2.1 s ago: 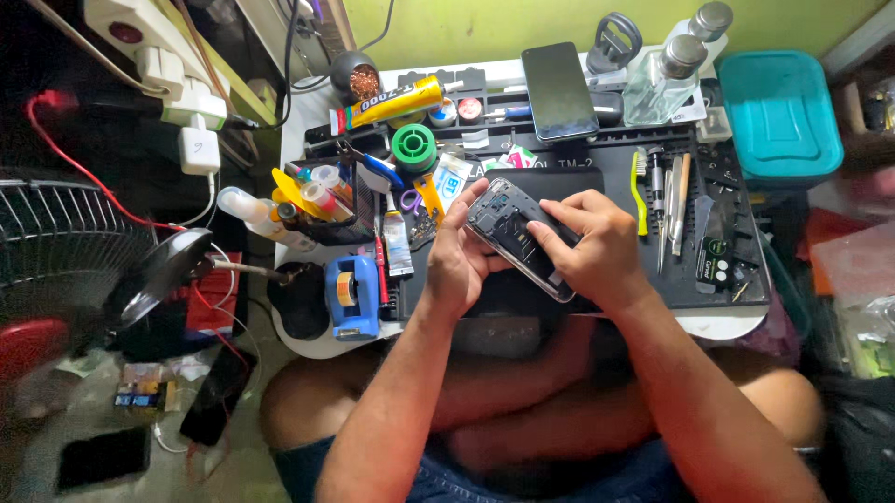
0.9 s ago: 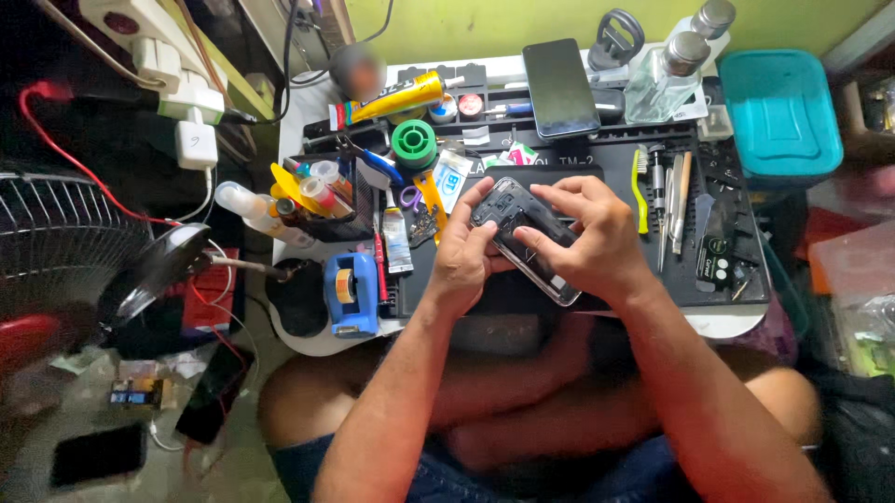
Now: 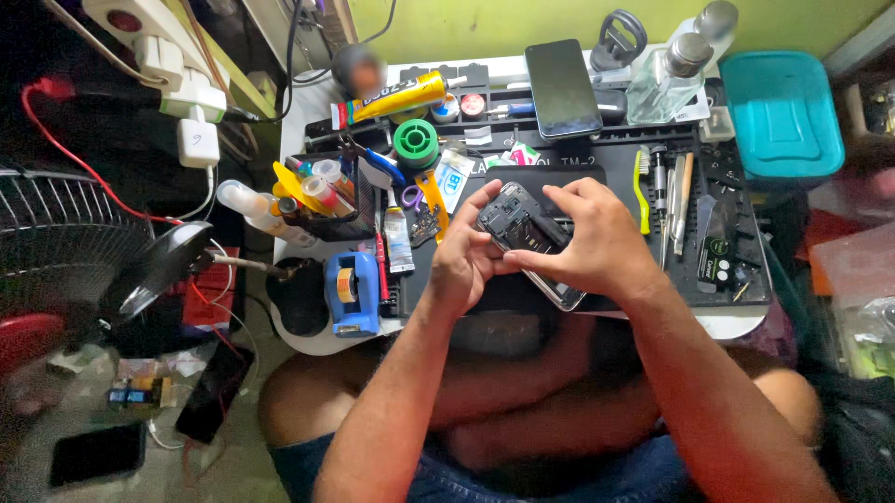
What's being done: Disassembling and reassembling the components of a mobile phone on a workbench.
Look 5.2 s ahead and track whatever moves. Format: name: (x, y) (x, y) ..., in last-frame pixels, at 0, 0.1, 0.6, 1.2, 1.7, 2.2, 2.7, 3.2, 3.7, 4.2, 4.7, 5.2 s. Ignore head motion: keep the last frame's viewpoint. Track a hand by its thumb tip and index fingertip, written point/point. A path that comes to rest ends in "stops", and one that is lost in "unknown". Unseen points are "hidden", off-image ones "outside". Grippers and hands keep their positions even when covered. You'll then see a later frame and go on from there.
right hand: (514, 260)/(545, 192) (506, 255)/(541, 193) (508, 225)/(536, 191) (514, 213)/(541, 191) (510, 215)/(537, 194) (511, 219)/(536, 195) (512, 218)/(539, 196) (513, 220)/(541, 195) (515, 219)/(540, 193) (527, 206)/(533, 196) (525, 202)/(533, 191) (518, 203)/(532, 190)

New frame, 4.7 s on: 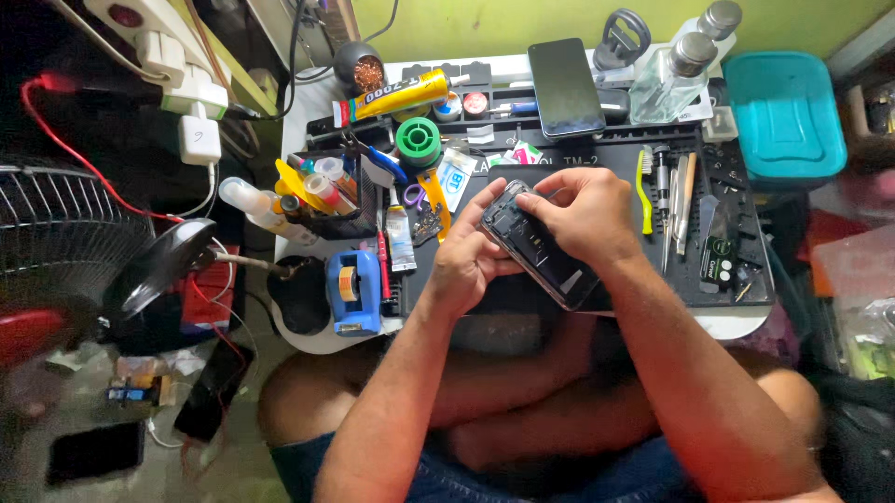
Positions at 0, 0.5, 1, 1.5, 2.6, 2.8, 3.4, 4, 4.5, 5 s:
opened smartphone with exposed internals: (540, 245) (539, 246) (541, 248) (541, 249) (544, 251) (543, 250) (545, 254) (543, 264) (545, 266) (547, 259)
left hand: (493, 250)/(499, 186) (498, 241)/(498, 187) (512, 246)/(500, 187) (510, 240)/(502, 186) (497, 230)/(502, 191) (497, 227)/(502, 189) (513, 237)/(509, 190) stops
right hand: (529, 202)/(537, 190) (522, 203)/(536, 190) (526, 201)/(538, 191) (526, 201)/(540, 191) (514, 210)/(524, 175) (519, 207)/(523, 190) (522, 202)/(518, 191) (495, 225)/(508, 198) (495, 220)/(497, 193) (494, 224)/(499, 197)

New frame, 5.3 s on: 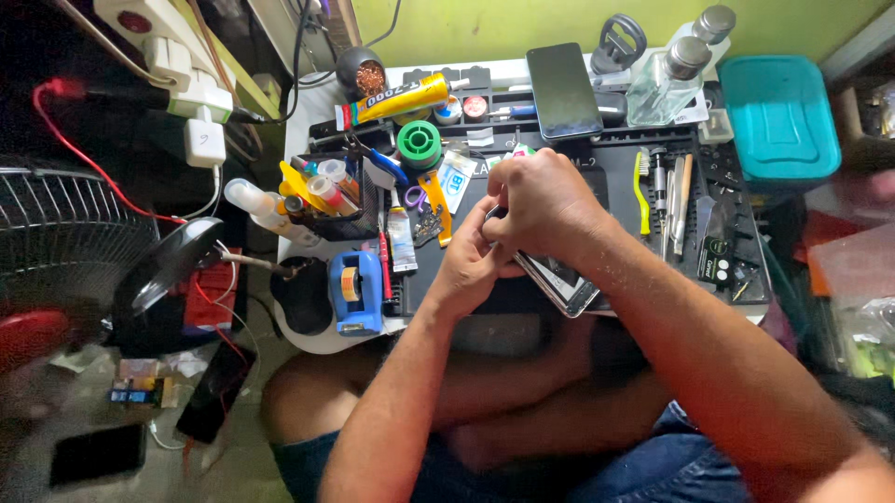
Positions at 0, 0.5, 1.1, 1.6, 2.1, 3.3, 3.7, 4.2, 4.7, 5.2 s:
opened smartphone with exposed internals: (544, 261) (549, 292) (547, 267) (542, 263) (538, 256) (538, 267) (535, 257) (527, 231) (528, 232) (533, 238)
small flex ribbon cable: hidden hidden hidden hidden (589, 164) (599, 181) stops
left hand: (515, 241)/(508, 194) (513, 240)/(512, 215) (510, 237)/(513, 205) (506, 244)/(506, 197) (496, 232)/(497, 190) (510, 225)/(519, 195) (500, 219)/(504, 190) (515, 216)/(482, 171) (520, 237)/(483, 171) (521, 239)/(490, 169)
right hand: (483, 223)/(493, 196) (490, 210)/(495, 209) (483, 218)/(490, 214) (513, 161)/(511, 160) (580, 155)/(582, 147) (542, 208)/(536, 211) (548, 230)/(537, 221) (577, 256)/(576, 210) (562, 259)/(567, 223) (566, 240)/(556, 230)

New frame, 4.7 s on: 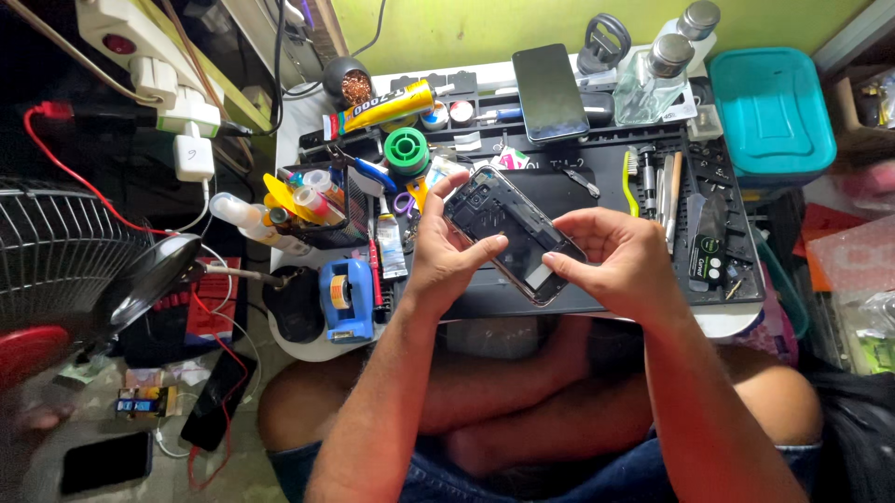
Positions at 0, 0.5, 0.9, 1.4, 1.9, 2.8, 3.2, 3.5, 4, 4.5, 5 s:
opened smartphone with exposed internals: (510, 235) (516, 240) (516, 241) (514, 242) (515, 243) (521, 248) (522, 250) (520, 252) (520, 250) (521, 247) (522, 256)
left hand: (502, 240)/(465, 175) (504, 243)/(472, 174) (491, 239)/(471, 176) (505, 248)/(474, 169) (511, 253)/(474, 168) (512, 258)/(484, 169) (510, 255)/(484, 171) (501, 243)/(482, 179) (500, 241)/(484, 184) (507, 244)/(483, 178) (506, 228)/(488, 178)
right hand: (545, 261)/(549, 225) (548, 242)/(539, 232) (540, 274)/(542, 218) (545, 265)/(545, 219) (547, 260)/(545, 222) (535, 254)/(529, 245) (535, 252)/(531, 252) (537, 252)/(531, 250) (531, 286)/(546, 238) (542, 265)/(553, 244) (531, 252)/(528, 230)

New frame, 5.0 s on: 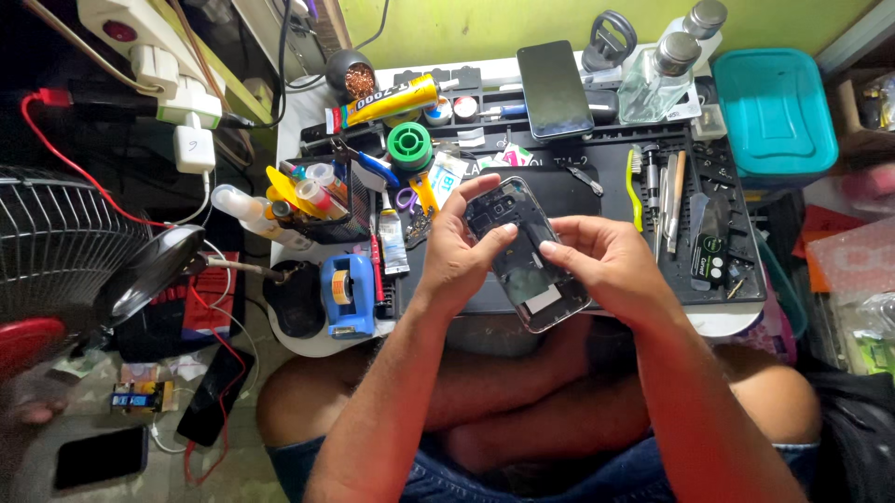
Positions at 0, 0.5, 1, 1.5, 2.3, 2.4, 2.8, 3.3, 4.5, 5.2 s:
opened smartphone with exposed internals: (526, 253) (530, 263) (526, 266) (525, 270) (520, 275) (519, 274) (515, 264) (515, 258) (525, 273) (527, 278)
left hand: (510, 225)/(492, 174) (514, 230)/(498, 184) (513, 231)/(496, 183) (509, 236)/(501, 192) (503, 234)/(494, 188) (502, 233)/(493, 186) (501, 239)/(483, 187) (496, 235)/(479, 184) (512, 240)/(498, 190) (513, 246)/(501, 192)
right hand: (535, 249)/(532, 227) (533, 241)/(524, 228) (535, 249)/(532, 232) (532, 253)/(529, 233) (534, 259)/(531, 234) (539, 260)/(537, 229) (548, 288)/(552, 254) (546, 281)/(552, 248) (529, 230)/(527, 222) (538, 227)/(528, 225)

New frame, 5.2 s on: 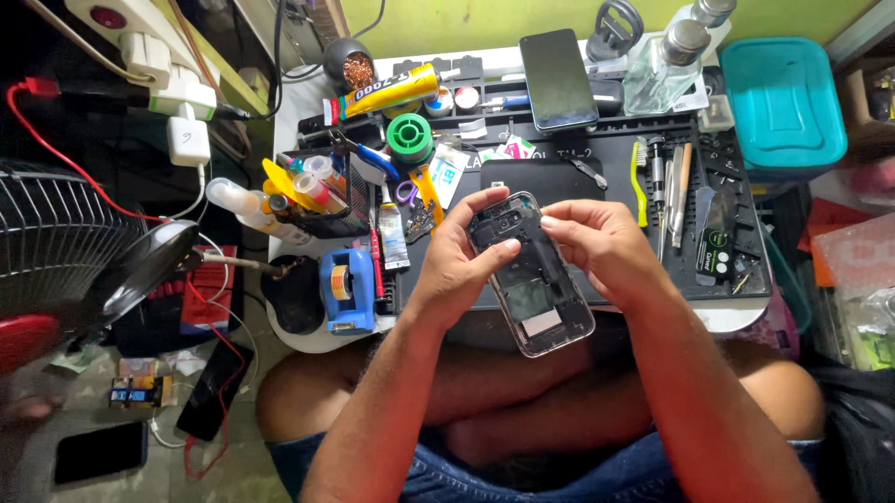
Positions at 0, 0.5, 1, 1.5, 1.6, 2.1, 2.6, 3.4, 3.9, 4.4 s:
opened smartphone with exposed internals: (530, 274) (529, 271) (524, 275) (520, 275) (520, 274) (514, 272) (513, 274) (503, 257) (493, 239) (492, 202)
left hand: (516, 241)/(503, 186) (512, 238)/(497, 186) (515, 235)/(498, 192) (508, 234)/(492, 194) (504, 232)/(491, 194) (508, 228)/(483, 188) (528, 241)/(505, 212) (513, 222)/(492, 196) (511, 225)/(479, 174) (512, 207)/(433, 128)
right hand: (541, 222)/(530, 219) (547, 245)/(535, 226) (520, 264)/(524, 235) (522, 244)/(523, 237) (517, 242)/(518, 238) (544, 260)/(534, 265) (535, 267)/(529, 275) (538, 255)/(528, 262) (533, 232)/(519, 239) (531, 206)/(521, 211)

